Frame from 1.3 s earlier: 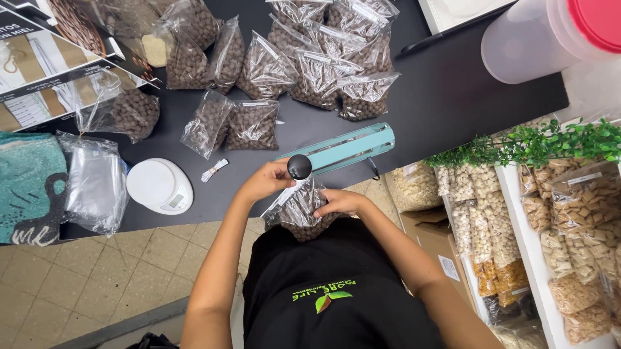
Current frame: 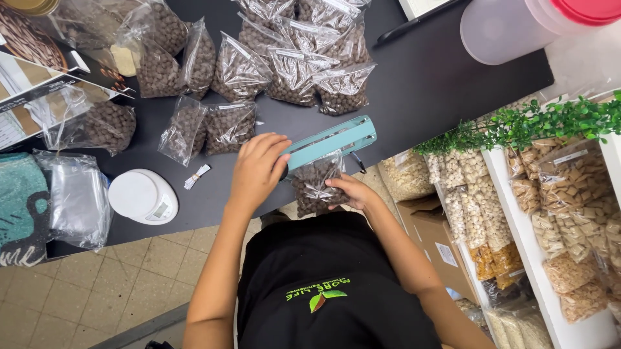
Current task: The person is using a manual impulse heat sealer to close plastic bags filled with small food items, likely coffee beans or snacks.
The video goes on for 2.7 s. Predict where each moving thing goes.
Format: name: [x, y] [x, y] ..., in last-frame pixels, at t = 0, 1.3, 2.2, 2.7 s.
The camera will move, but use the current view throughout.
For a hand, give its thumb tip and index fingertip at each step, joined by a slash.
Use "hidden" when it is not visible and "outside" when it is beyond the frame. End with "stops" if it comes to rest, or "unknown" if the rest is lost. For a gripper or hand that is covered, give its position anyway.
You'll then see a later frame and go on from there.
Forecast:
left hand: [287, 155]/[290, 143] [281, 162]/[287, 154] stops

